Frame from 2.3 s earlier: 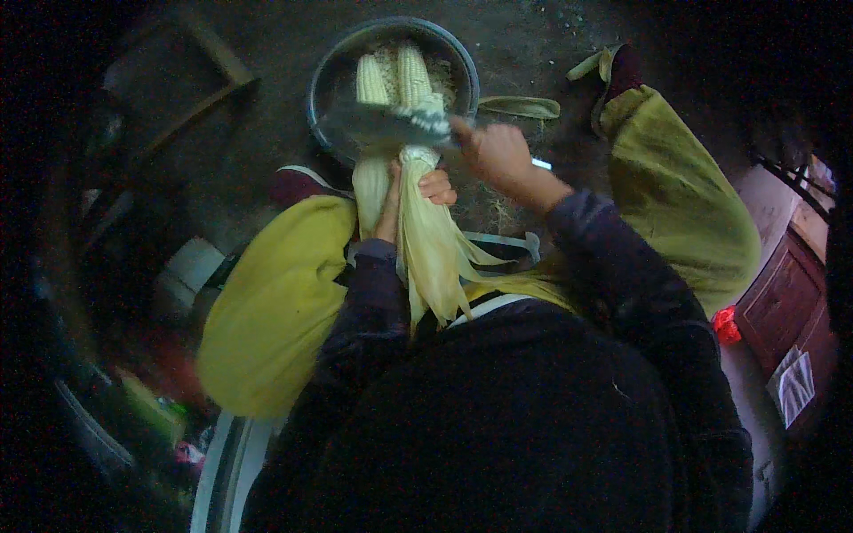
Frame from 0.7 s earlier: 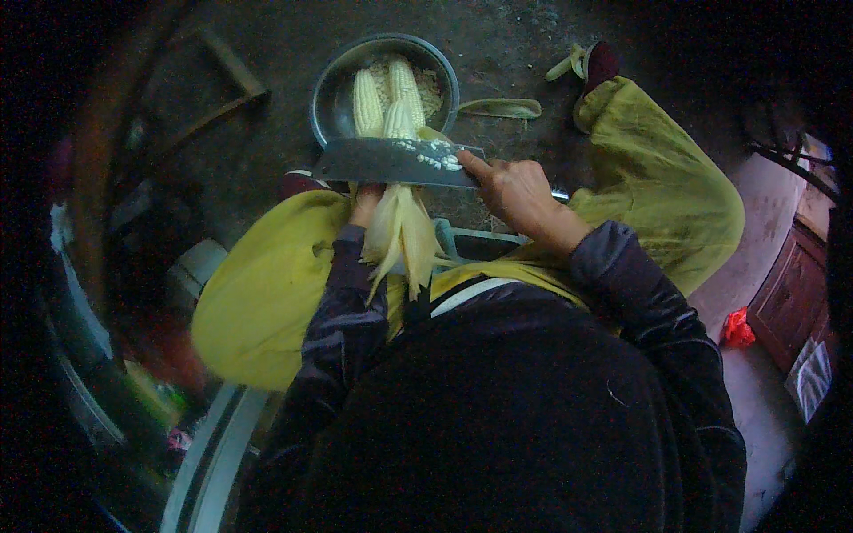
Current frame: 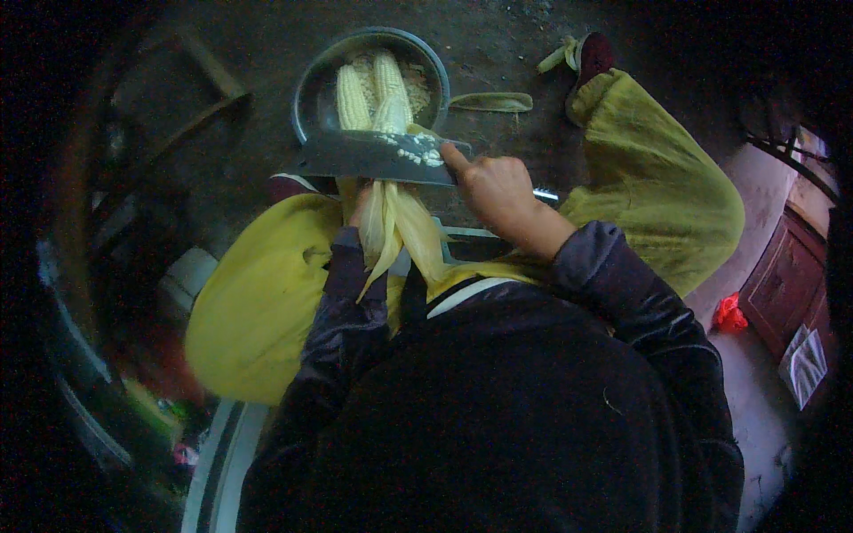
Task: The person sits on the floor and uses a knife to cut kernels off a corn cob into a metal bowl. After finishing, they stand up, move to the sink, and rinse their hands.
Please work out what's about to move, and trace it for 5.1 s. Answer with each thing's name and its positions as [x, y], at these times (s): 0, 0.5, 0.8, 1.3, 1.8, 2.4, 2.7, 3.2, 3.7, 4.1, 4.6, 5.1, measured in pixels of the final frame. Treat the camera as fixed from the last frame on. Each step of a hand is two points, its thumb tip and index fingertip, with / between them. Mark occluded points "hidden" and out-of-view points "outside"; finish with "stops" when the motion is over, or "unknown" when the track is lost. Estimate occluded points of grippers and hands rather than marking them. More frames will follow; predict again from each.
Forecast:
steel cleaver: [389, 157] [366, 120] [395, 152] [379, 141] [377, 95] [424, 163] [441, 170] [393, 144] [408, 167] [387, 150] [378, 135] [403, 153]
corn cob with peeled-back husk: [389, 167] [396, 149] [385, 170] [398, 168] [413, 154] [413, 166] [416, 173] [422, 175] [408, 173] [421, 175] [425, 163] [409, 159]
left hand: [367, 161]/[386, 170] [377, 149]/[397, 160] [371, 163]/[389, 168] [376, 166]/[394, 174] [402, 158]/[417, 184] [414, 194]/[418, 174] [402, 189]/[403, 174] [433, 172]/[434, 177] [396, 174]/[411, 179] [421, 168]/[427, 187] [415, 158]/[427, 183] [395, 169]/[417, 167]
right hand: [466, 177]/[451, 147] [435, 141]/[424, 117] [482, 173]/[465, 148] [463, 160]/[445, 138] [437, 116]/[425, 104] [516, 188]/[495, 156] [540, 203]/[517, 161] [476, 163]/[470, 145] [496, 187]/[478, 157] [465, 164]/[447, 134] [439, 138]/[434, 123] [493, 174]/[487, 155]

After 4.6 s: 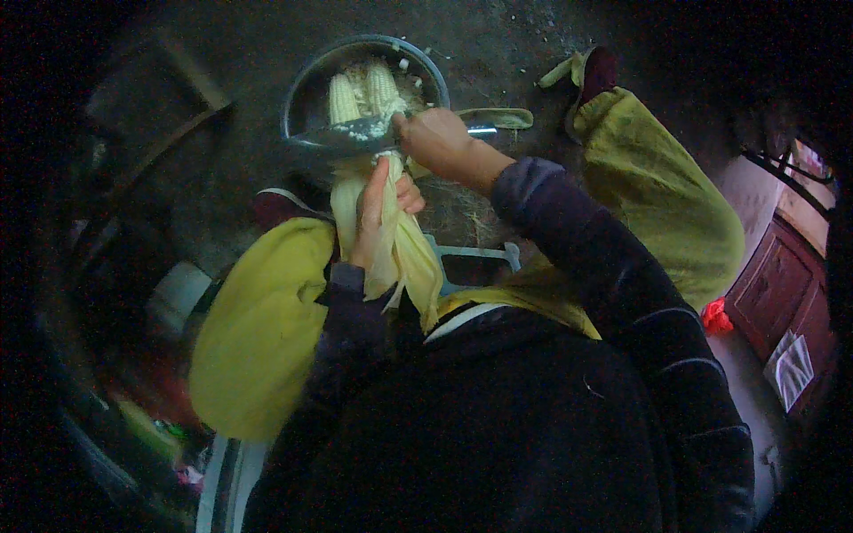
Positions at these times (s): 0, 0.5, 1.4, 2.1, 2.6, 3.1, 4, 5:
steel cleaver: [349, 136] [368, 153] [371, 133] [352, 108] [357, 114] [383, 111] [368, 93] [401, 175]
left hand: [382, 157]/[392, 182] [362, 168]/[383, 166] [364, 156]/[384, 182] [377, 166]/[401, 189] [374, 168]/[403, 177] [378, 157]/[405, 156] [385, 161]/[407, 172] [367, 177]/[391, 169]
right hand: [407, 139]/[403, 125] [452, 172]/[447, 155] [436, 143]/[435, 126] [412, 116]/[404, 107] [415, 127]/[415, 118] [435, 133]/[431, 123] [419, 117]/[417, 105] [486, 201]/[471, 172]

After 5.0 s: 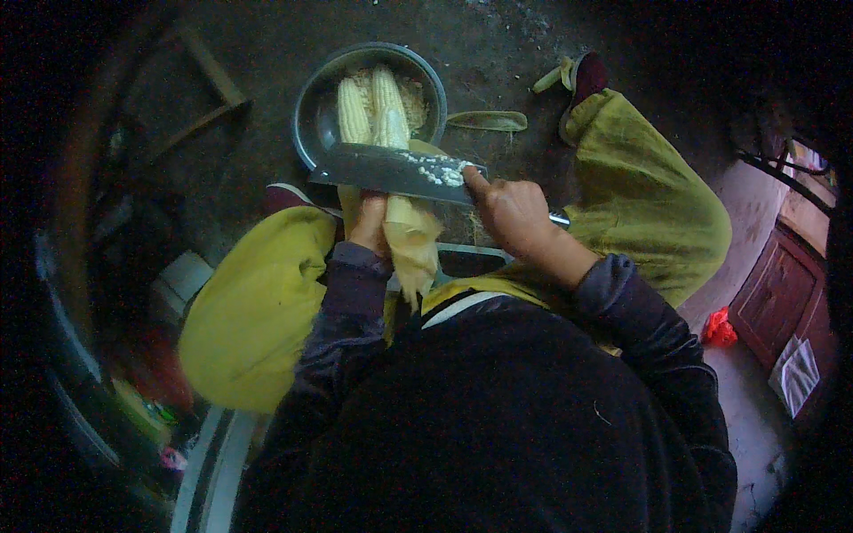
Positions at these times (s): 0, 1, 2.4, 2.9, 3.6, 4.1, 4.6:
steel cleaver: [407, 173] [418, 174] [422, 168] [424, 167] [400, 161] [383, 155] [415, 151]
corn cob with peeled-back husk: [397, 176] [397, 181] [416, 187] [412, 183] stops
left hand: [375, 174]/[398, 168] [392, 165]/[405, 160] [416, 182]/[423, 188] [412, 184]/[419, 183] [416, 183]/[419, 184] [420, 180]/[428, 195] [415, 177]/[426, 189]
right hand: [484, 198]/[471, 171] [491, 194]/[479, 170] [499, 193]/[488, 173] [510, 204]/[492, 175] [474, 179]/[467, 164] [449, 164]/[447, 152] [485, 172]/[479, 156]

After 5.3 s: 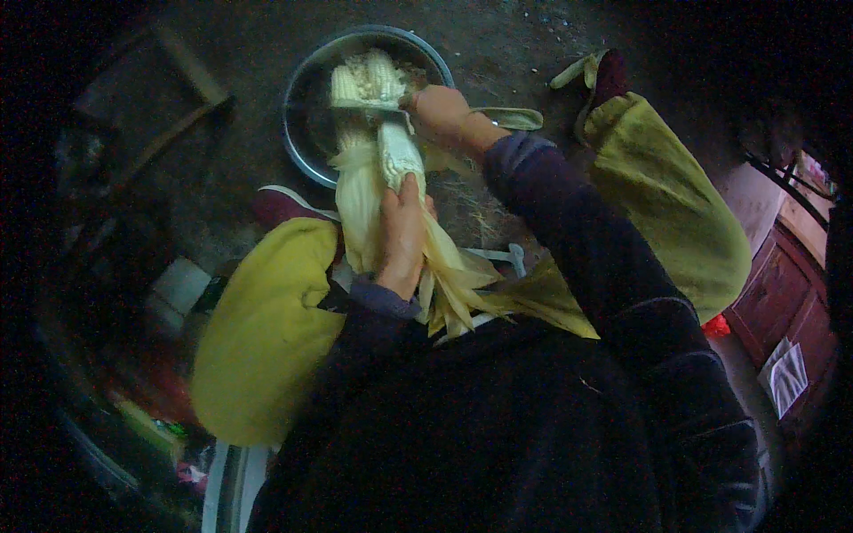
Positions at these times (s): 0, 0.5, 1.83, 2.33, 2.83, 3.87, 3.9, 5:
steel cleaver: [367, 109] [394, 129] [394, 118] [429, 188] [452, 193] [408, 183] [404, 182] [413, 217]
corn cob with peeled-back husk: [404, 173] [395, 167] [403, 173] [405, 187] [412, 184] [425, 200] [426, 203] [402, 185]
left hand: [409, 174]/[419, 184] [392, 167]/[413, 178] [397, 165]/[413, 178] [397, 181]/[397, 172] [383, 173]/[393, 161] [398, 209]/[426, 206] [403, 212]/[434, 211] [382, 202]/[392, 196]
right hand: [417, 121]/[418, 112] [456, 155]/[447, 137] [453, 141]/[451, 129] [517, 214]/[496, 183] [535, 224]/[515, 188] [506, 208]/[485, 178] [500, 203]/[479, 175] [488, 240]/[477, 216]

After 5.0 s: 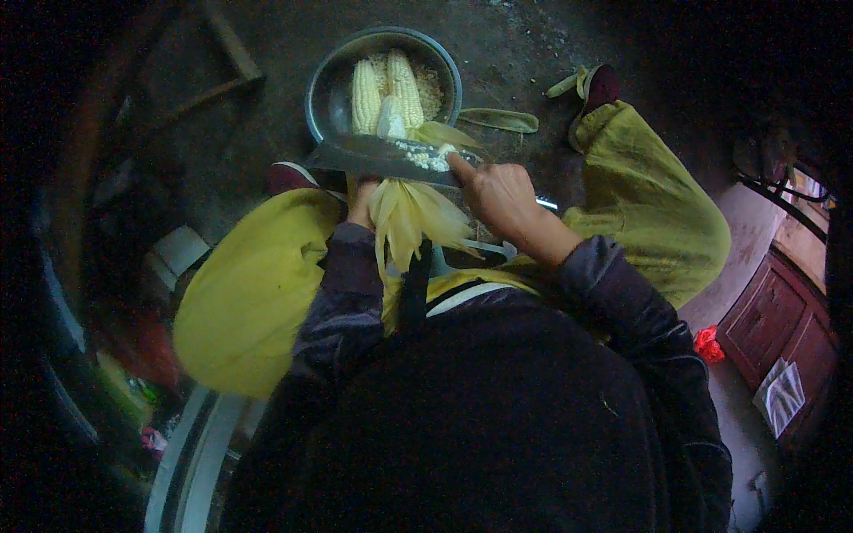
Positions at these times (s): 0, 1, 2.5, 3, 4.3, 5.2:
steel cleaver: [397, 159] [395, 150] [398, 141] [365, 130] [390, 149] [380, 110]
left hand: [373, 176]/[382, 173] [385, 167]/[401, 168] [374, 152]/[390, 159] [388, 163]/[403, 174] [375, 122]/[397, 124] unknown
right hand: [465, 182]/[455, 161] [470, 175]/[456, 143] [474, 163]/[456, 137] [428, 155]/[415, 130] [453, 170]/[446, 143] [443, 134]/[434, 113]

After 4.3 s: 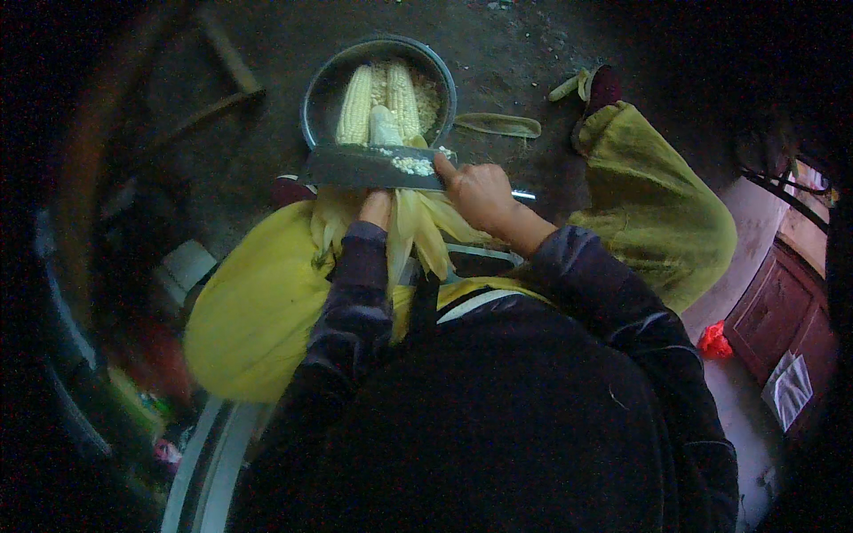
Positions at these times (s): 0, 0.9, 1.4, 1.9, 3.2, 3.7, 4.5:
steel cleaver: [386, 168] [374, 129] [381, 159] [383, 154] [402, 131] [384, 115] [385, 137]
corn cob with peeled-back husk: [392, 171] hidden hidden [401, 158] [406, 146] [415, 137] [393, 149]
right hand: [451, 185]/[442, 158] [438, 150]/[429, 128] [455, 166]/[437, 141] [455, 167]/[439, 144] [472, 149]/[462, 126] [445, 129]/[435, 111] [438, 159]/[434, 137]

